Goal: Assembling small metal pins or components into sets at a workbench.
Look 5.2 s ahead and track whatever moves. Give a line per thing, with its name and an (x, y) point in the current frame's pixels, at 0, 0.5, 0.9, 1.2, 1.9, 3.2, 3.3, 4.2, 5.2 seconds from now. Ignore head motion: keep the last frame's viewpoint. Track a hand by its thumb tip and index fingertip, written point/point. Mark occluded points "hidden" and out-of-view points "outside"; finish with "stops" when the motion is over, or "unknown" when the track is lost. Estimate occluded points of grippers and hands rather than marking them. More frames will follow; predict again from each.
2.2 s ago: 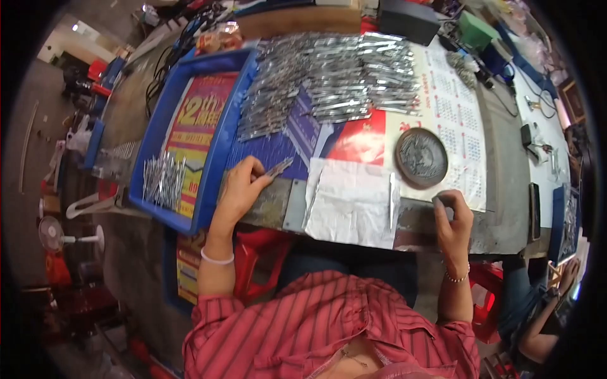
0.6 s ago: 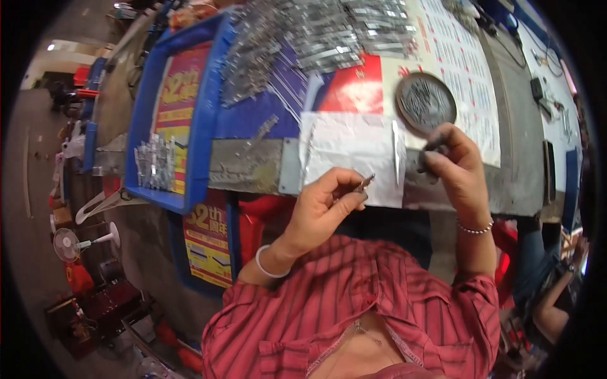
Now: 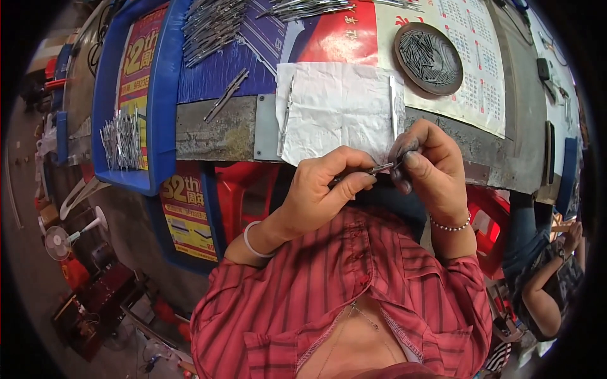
slim silver metal component: (374, 171) (374, 176) (376, 181) (380, 176) (385, 165) hidden hidden hidden hidden
slim silver metal component: (224, 94) (224, 94) (224, 94) (224, 94) (224, 94) hidden hidden (221, 101) (378, 160)
left hand: (366, 179)/(368, 168) (365, 186)/(365, 173) (362, 191)/(364, 178) (360, 187)/(364, 175) (364, 178)/(372, 162) outside outside (219, 116)/(215, 110) (372, 170)/(374, 161)
right hand: (408, 154)/(406, 153) (398, 160)/(400, 158) (393, 175)/(396, 173) (404, 165)/(401, 163) (404, 153)/(398, 155) (452, 147)/(459, 142) (456, 149)/(463, 143) (438, 60)/(443, 54) (422, 140)/(421, 133)

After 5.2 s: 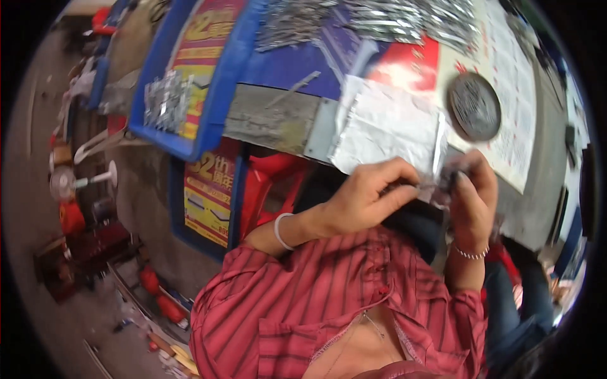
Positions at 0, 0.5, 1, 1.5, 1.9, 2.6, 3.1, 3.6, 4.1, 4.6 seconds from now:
slim silver metal component: (417, 185) (410, 192) (412, 189) (417, 192) (418, 191) (425, 180) (432, 179) (424, 179) (419, 179) (429, 162)
left hand: (410, 192)/(412, 184) (401, 199)/(403, 189) (401, 198)/(402, 188) (401, 196)/(404, 186) (398, 197)/(407, 185) (408, 188)/(417, 176) (412, 187)/(425, 172) (405, 189)/(415, 175) (403, 188)/(409, 175) (408, 172)/(418, 159)
right hand: (458, 175)/(458, 170) (437, 181)/(435, 179) (439, 176)/(436, 175) (440, 187)/(436, 182) (437, 187)/(432, 185) (443, 176)/(435, 176) (450, 174)/(442, 175) (443, 174)/(437, 175) (437, 174)/(432, 174) (481, 163)/(459, 152)

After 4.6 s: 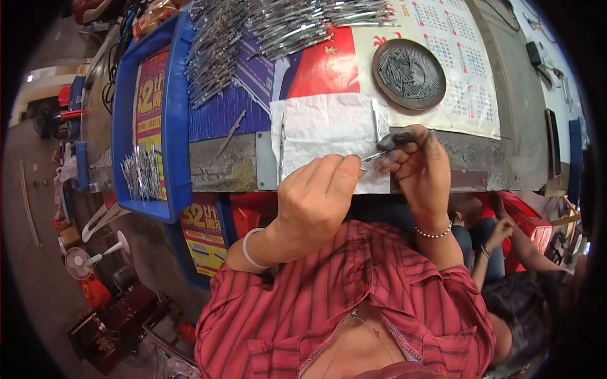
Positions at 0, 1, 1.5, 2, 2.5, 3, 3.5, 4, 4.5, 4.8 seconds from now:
slim silver metal component: (368, 158) outside hidden hidden hidden hidden hidden hidden hidden hidden
slim silver metal component: (231, 133) hidden hidden (236, 127) (226, 131) (306, 172) (359, 175) (376, 180) (369, 189) (368, 194)
left hand: (351, 175)/(352, 161) outside outside (234, 134)/(227, 128) (221, 142)/(218, 137) (303, 186)/(305, 170) (353, 187)/(359, 174) (367, 191)/(370, 181) (361, 197)/(361, 189) (360, 205)/(360, 194)
right hand: (434, 134)/(405, 133) (440, 162)/(445, 159) (444, 153)/(443, 149) (454, 143)/(453, 139) (429, 76)/(430, 67) (418, 75)/(418, 65) (426, 98)/(417, 80) (400, 158)/(400, 154) (390, 175)/(393, 170) (386, 190)/(387, 183)

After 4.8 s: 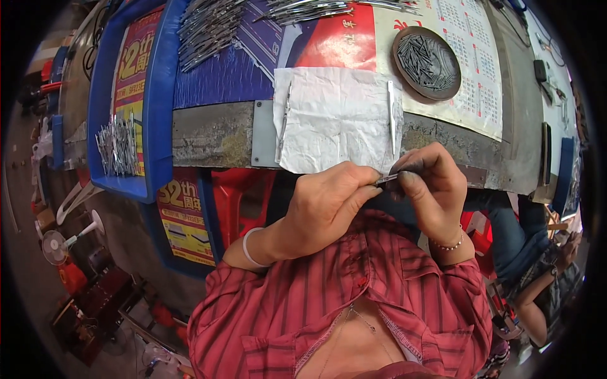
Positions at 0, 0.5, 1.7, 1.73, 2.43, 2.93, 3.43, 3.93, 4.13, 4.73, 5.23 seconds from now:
slim silver metal component: (385, 179) (387, 171) outside outside hidden hidden hidden hidden hidden hidden hidden
slim silver metal component: hidden hidden hidden hidden hidden hidden hidden (222, 85) (236, 95) (280, 129) (366, 178)
left hand: (372, 190)/(374, 178) (362, 183)/(374, 167) outside outside outside (105, 155)/(100, 149) (107, 144)/(103, 137) (206, 108)/(219, 83) (256, 94)/(267, 75) (280, 138)/(280, 113) (356, 186)/(359, 173)
right hand: (402, 176)/(403, 169) (406, 164)/(402, 161) (455, 151)/(460, 136) (458, 154)/(464, 140) (467, 151)/(467, 147) (473, 135)/(473, 129) (468, 145)/(469, 138) (452, 71)/(446, 63) (440, 62)/(438, 62) (455, 117)/(454, 83) (394, 165)/(392, 158)

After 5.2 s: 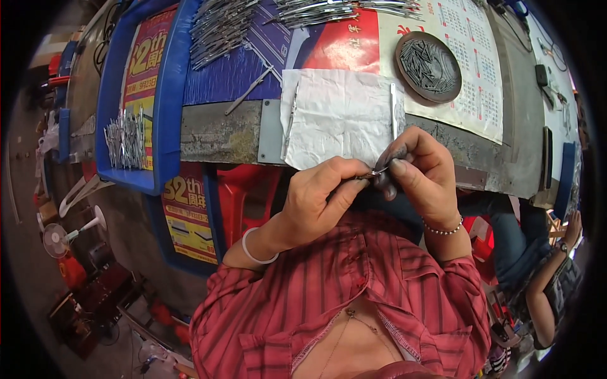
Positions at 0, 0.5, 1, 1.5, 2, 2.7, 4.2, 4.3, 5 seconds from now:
slim silver metal component: (368, 175) (369, 174) (369, 179) (365, 178) (369, 188) (371, 200) (363, 182) stops
long steel tweezers: (394, 112) (394, 112) (394, 112) (394, 112) (394, 112) (394, 112) (427, 167) stops
left hand: (358, 183)/(362, 170) (356, 181)/(361, 171) (360, 186)/(363, 171) (359, 186)/(363, 172) (356, 190)/(362, 182) (360, 208)/(368, 191) (357, 184)/(366, 173) stops
right hand: (395, 163)/(393, 156) (394, 160)/(393, 157) (392, 160)/(392, 157) (388, 166)/(395, 163) (385, 175)/(386, 173) (385, 191)/(387, 191) (410, 175)/(421, 157) stops

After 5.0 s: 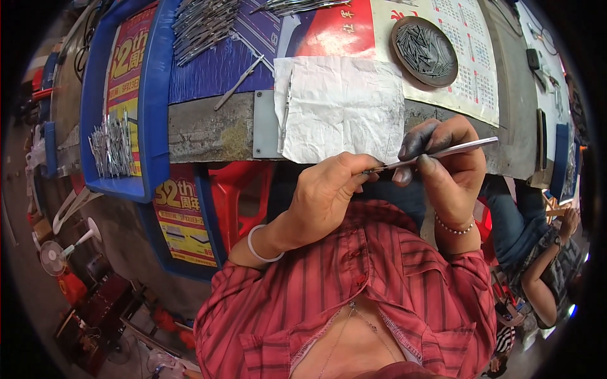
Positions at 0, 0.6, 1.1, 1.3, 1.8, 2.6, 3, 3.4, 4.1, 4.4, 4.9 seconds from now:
slim silver metal component: (372, 171) (369, 169) (374, 168) (367, 160) (352, 157) (365, 159) (371, 164) (371, 166) (368, 176) stops
long steel tweezers: (441, 153) (436, 172) (443, 179) (431, 99) (403, 90) stops
left hand: (364, 175)/(372, 162) (360, 173)/(367, 161) (362, 169)/(370, 158) (354, 165)/(364, 151) (345, 162)/(354, 149) (361, 162)/(368, 151) (368, 172)/(372, 159) (365, 173)/(365, 158) (358, 183)/(359, 167) (363, 185)/(364, 171) (369, 191)/(370, 172)
right hand: (423, 161)/(433, 142) (406, 173)/(421, 160) (415, 177)/(432, 162) (440, 124)/(439, 112) (435, 64)/(436, 55) (425, 135)/(419, 110) (404, 155)/(400, 146) (395, 160)/(396, 152) (390, 166)/(390, 161) (386, 172)/(389, 167) (393, 157)/(389, 156)

